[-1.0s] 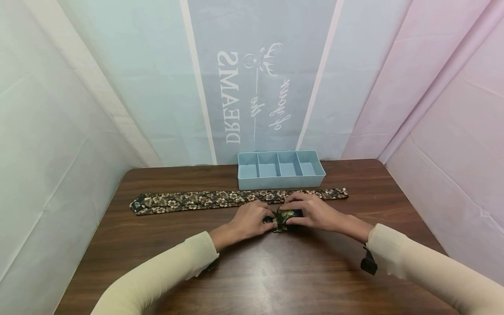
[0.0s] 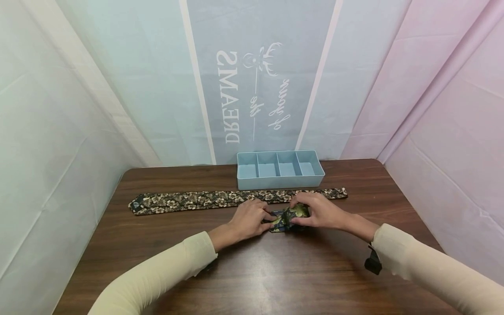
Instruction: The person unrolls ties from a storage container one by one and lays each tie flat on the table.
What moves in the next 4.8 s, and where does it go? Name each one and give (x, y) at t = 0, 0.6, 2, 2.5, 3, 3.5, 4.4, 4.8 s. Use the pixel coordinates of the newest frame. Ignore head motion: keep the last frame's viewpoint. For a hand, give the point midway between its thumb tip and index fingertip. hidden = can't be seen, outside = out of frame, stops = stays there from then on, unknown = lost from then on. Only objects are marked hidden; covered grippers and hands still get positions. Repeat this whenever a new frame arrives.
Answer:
navy tie with green flowers: (287, 219) (282, 222) (285, 221) (285, 221) (282, 222) (279, 222) (275, 223) (275, 223)
left hand: (279, 225) (270, 226) (284, 228) (281, 228) (274, 229) (268, 228) (260, 228) (272, 226)

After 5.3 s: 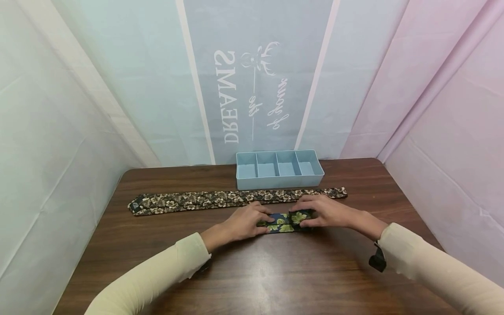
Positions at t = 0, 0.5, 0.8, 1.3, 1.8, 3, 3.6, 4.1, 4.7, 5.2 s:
navy tie with green flowers: (277, 223) (275, 223) (273, 223) (270, 222) (267, 222) (270, 222) (279, 224) (278, 225) (272, 224) (268, 223)
left hand: (277, 228) (275, 228) (271, 228) (265, 228) (259, 228) (272, 223) (285, 227) (280, 228) (272, 228) (267, 229)

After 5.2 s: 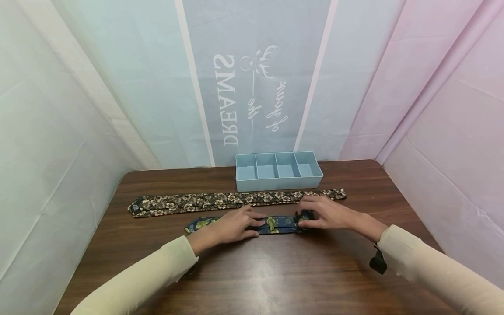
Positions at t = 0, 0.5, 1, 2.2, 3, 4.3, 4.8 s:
navy tie with green flowers: (267, 225) (262, 225) (262, 225) (262, 224) (240, 222) (236, 223) (243, 224)
left hand: (266, 230) (261, 230) (260, 230) (260, 229) (295, 229) (283, 231) (277, 230)
right hand: (303, 222) (305, 218) (306, 219) (318, 215) (314, 218) (318, 217) (320, 216)

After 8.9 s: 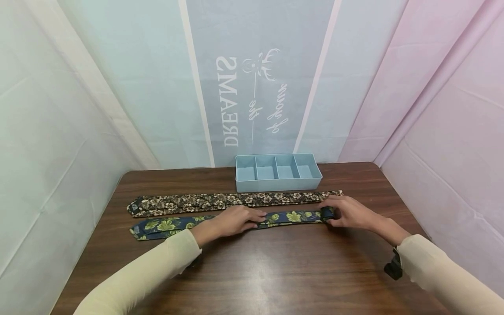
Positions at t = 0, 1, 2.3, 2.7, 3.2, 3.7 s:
left hand: (266, 225) (284, 226) (279, 226) stops
right hand: (328, 216) (327, 217) (338, 216) (341, 216) (343, 216) (347, 217)

